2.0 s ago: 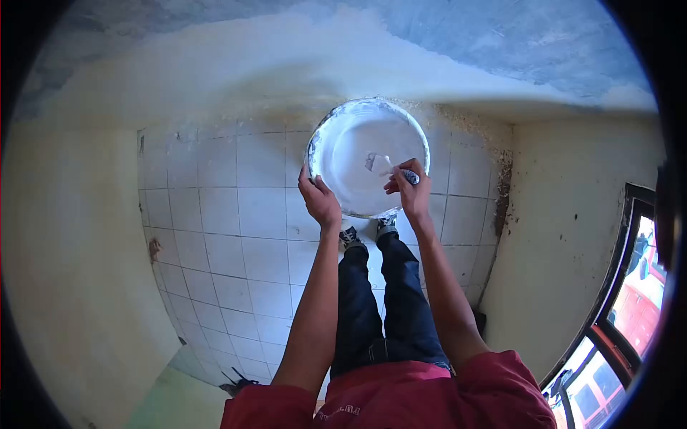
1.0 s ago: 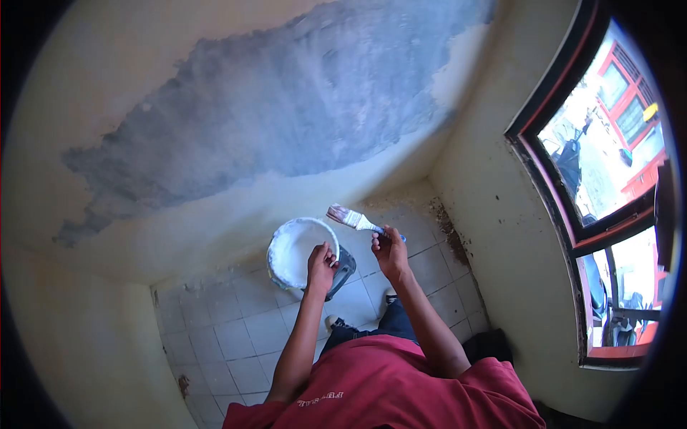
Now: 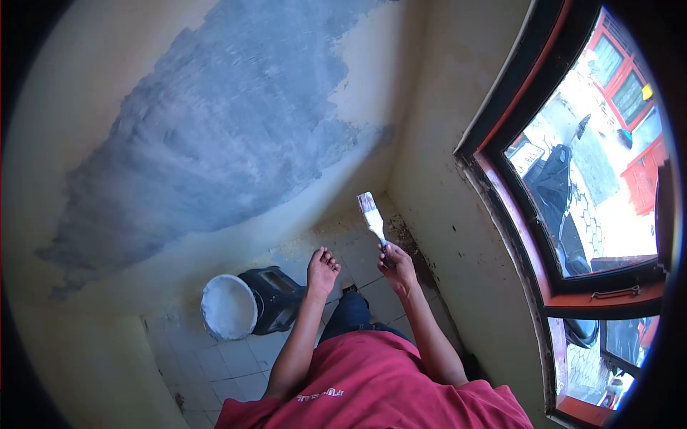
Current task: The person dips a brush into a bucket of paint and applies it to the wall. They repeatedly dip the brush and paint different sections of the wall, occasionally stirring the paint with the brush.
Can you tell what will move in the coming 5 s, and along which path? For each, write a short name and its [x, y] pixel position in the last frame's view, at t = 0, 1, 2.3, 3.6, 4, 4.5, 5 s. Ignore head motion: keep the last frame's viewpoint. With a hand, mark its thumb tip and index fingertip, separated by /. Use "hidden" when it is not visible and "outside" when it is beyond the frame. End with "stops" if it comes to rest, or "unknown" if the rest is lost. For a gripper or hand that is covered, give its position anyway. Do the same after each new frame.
paintbrush with white and blue handle: [375, 222] [366, 159] [368, 169] [374, 147] [374, 152] [379, 156] [380, 142]
left hand: [321, 245]/[324, 251] [356, 200]/[359, 200] [353, 201]/[355, 201] [356, 185]/[359, 185] [362, 188]/[365, 189] unknown
right hand: [390, 246]/[382, 244] [372, 172]/[374, 169] [376, 177]/[377, 175] [384, 156]/[385, 154] [381, 164]/[382, 160] [386, 166]/[387, 164] [387, 156]/[388, 152]

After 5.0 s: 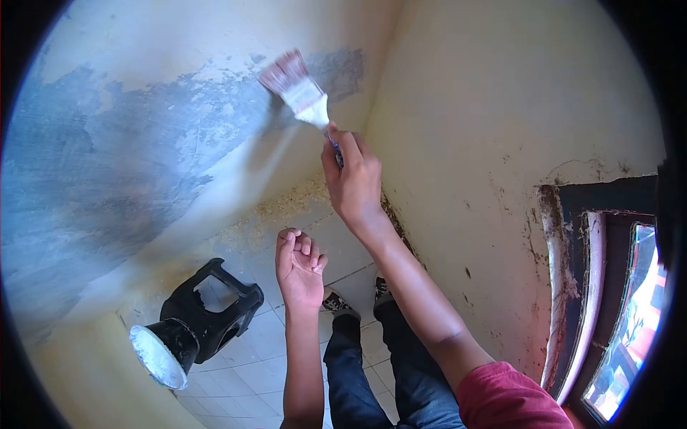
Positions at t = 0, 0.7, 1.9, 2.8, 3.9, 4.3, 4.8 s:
paintbrush with white and blue handle: [309, 105] [327, 95] [313, 144] [339, 116] [330, 103] [355, 126] [391, 73]
left hand: [289, 236]/[297, 235] [296, 238]/[303, 238] [297, 227]/[302, 227] [306, 227]/[313, 227] [307, 231]/[316, 231] [305, 239]/[312, 240] [323, 228]/[330, 228]
right hand: [332, 147]/[334, 133] [348, 141]/[353, 132] [326, 167]/[329, 166] [353, 143]/[356, 142] [350, 138]/[355, 133] [372, 146]/[376, 145] [405, 114]/[408, 110]

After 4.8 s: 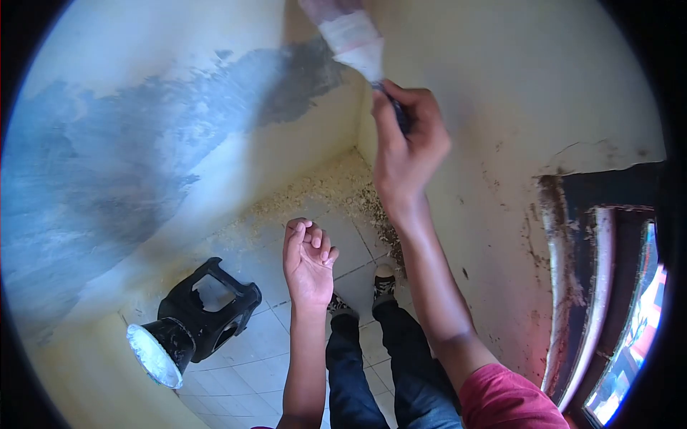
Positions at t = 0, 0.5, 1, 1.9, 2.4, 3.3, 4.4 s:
paintbrush with white and blue handle: [363, 56] [350, 129] [355, 72] [354, 86] [353, 81] [382, 54] [358, 57]
left hand: [300, 226]/[307, 227] [317, 228]/[323, 229] [294, 229]/[301, 231] [289, 226]/[295, 227] [302, 216]/[308, 218] [296, 211]/[303, 213] [294, 214]/[301, 216]
right hand: [380, 99]/[384, 96] [361, 148]/[365, 148] [374, 100]/[394, 79] [373, 112]/[380, 105] [369, 113]/[375, 109] [398, 99]/[407, 70] [367, 93]/[356, 92]

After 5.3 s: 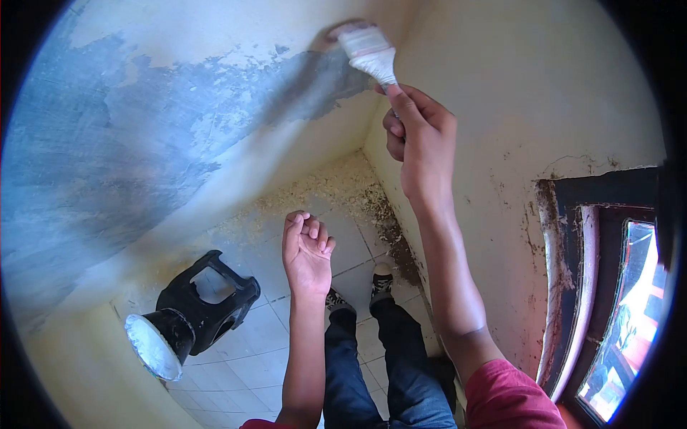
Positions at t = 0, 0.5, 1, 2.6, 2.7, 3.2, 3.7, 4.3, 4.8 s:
paintbrush with white and blue handle: [376, 63] [350, 114] [355, 119] [429, 36] [399, 47] [352, 146] [319, 60] [297, 61] [309, 122]
left hand: [299, 218]/[305, 219] [298, 219]/[304, 221] [305, 214]/[310, 216] [307, 204]/[314, 206] [308, 205]/[315, 207] [285, 230]/[291, 232] [265, 246]/[273, 248] [245, 264]/[251, 265] [250, 264]/[258, 264]
right hand: [393, 91]/[377, 93] [357, 136]/[353, 137] [369, 140]/[373, 135] [441, 73]/[419, 74] [409, 86]/[387, 89] [358, 158]/[357, 165] [331, 112]/[316, 114] [331, 107]/[339, 107] [326, 152]/[334, 144]

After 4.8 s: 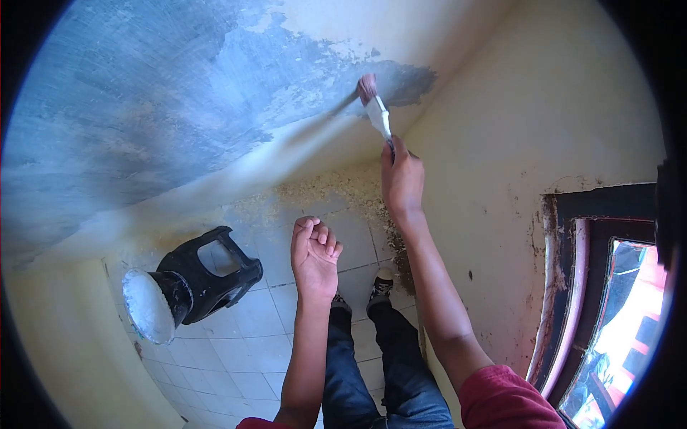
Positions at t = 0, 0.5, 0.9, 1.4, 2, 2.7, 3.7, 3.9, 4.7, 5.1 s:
paintbrush with white and blue handle: [379, 117] [378, 72] [357, 72] [376, 142] [397, 61] [378, 144] [419, 141] [442, 137] [423, 144] [435, 127]
left hand: [308, 223]/[315, 225] [303, 219]/[310, 223] [315, 218]/[321, 221] [304, 220]/[310, 222] [311, 216]/[318, 218] [312, 197]/[316, 199] [339, 195]/[341, 197] [340, 196]/[342, 198] [339, 190]/[341, 192] [329, 190]/[332, 192]
right hand: [389, 144]/[393, 140] [392, 100]/[381, 112] [369, 106]/[356, 113] [382, 157]/[375, 165] [412, 91]/[392, 101] [387, 172]/[387, 168] [427, 157]/[431, 156] [442, 160]/[447, 159] [434, 152]/[434, 148] [440, 148]/[441, 144]

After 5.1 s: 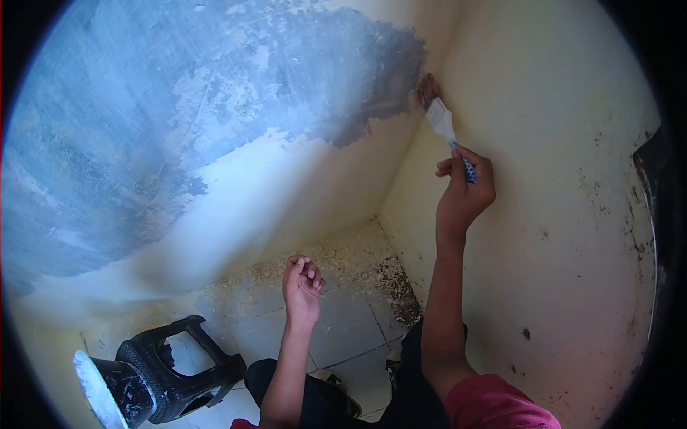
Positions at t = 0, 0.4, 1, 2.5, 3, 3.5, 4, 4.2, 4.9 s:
paintbrush with white and blue handle: [443, 125] [417, 174] hidden hidden hidden hidden hidden hidden hidden
left hand: [300, 261]/[305, 263] [284, 290]/[288, 291] unknown
right hand: [459, 156]/[459, 149] [446, 191]/[445, 189] unknown

